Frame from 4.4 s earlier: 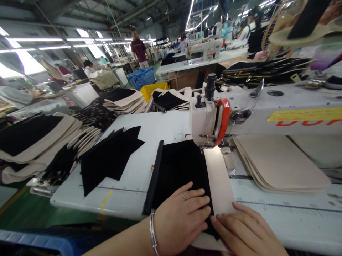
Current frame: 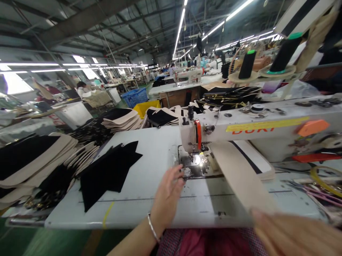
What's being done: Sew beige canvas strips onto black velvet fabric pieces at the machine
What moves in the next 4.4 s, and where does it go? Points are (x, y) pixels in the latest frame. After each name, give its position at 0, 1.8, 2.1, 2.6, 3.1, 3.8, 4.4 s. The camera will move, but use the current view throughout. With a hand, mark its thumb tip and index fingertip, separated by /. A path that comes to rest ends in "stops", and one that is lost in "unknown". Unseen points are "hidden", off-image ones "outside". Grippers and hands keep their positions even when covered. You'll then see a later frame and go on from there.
black velvet piece with zipper: (110, 171) (110, 171) (112, 165) (158, 206) (149, 195) (178, 205) (183, 203)
beige canvas strip: hidden hidden (202, 194) (204, 202) (204, 202) (212, 204) (215, 204)
left hand: (180, 182)/(184, 169) (147, 166)/(149, 158) (114, 173)/(124, 164) (172, 172)/(167, 161) (147, 145)/(149, 151) (187, 159)/(188, 161) (192, 170)/(195, 168)

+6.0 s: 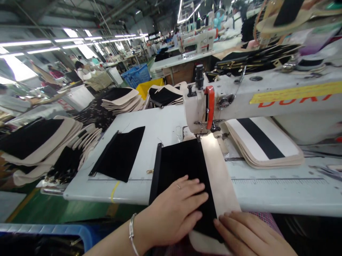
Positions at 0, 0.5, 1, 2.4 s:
black velvet piece with zipper: (183, 174) (182, 163) (179, 145) (176, 122)
beige canvas strip: (219, 181) (214, 165) (211, 152) (209, 137)
left hand: (199, 215)/(210, 198) (201, 174)/(207, 163) (200, 182)/(208, 179) (193, 146)/(199, 144)
right hand: (232, 246)/(216, 227) (220, 204)/(210, 194) (215, 185)/(207, 179) (204, 156)/(201, 144)

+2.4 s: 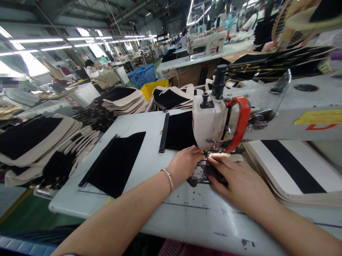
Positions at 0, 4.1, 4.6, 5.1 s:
beige canvas strip: (293, 168) (237, 239) (226, 219) (226, 218)
left hand: (199, 161)/(206, 159) (210, 189)/(213, 178) (206, 174)/(213, 165) (138, 141)/(139, 137)

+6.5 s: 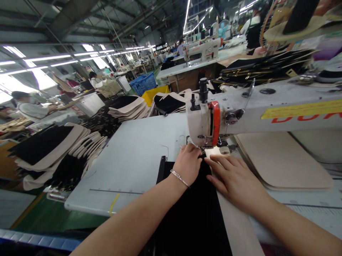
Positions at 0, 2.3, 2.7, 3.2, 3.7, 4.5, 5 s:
black velvet piece with zipper: (191, 210) (185, 182) (183, 173) (182, 159) (180, 145) (178, 131) (174, 129)
beige canvas strip: (232, 212) (223, 187) (222, 179) (219, 168) (216, 158) (211, 151) (205, 152)
left hand: (201, 159)/(203, 158) (208, 188)/(213, 174) (208, 228)/(215, 224) (205, 200)/(212, 200) (202, 176)/(208, 175) (197, 156)/(203, 156) (198, 157)/(204, 159)
right hand: (210, 178)/(206, 160) (230, 240)/(218, 217) (231, 233)/(218, 218) (232, 208)/(214, 194) (219, 185)/(209, 173) (212, 165)/(207, 155) (214, 165)/(207, 157)

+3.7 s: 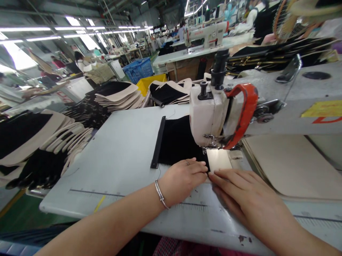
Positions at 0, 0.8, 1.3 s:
black velvet piece with zipper: (179, 144) (176, 127) (173, 127)
beige canvas strip: (219, 160) (213, 150) (207, 151)
left hand: (203, 179)/(208, 178) (196, 155)/(204, 155) (198, 157)/(204, 159)
right hand: (221, 191)/(211, 177) (214, 167)/(208, 155) (216, 167)/(209, 158)

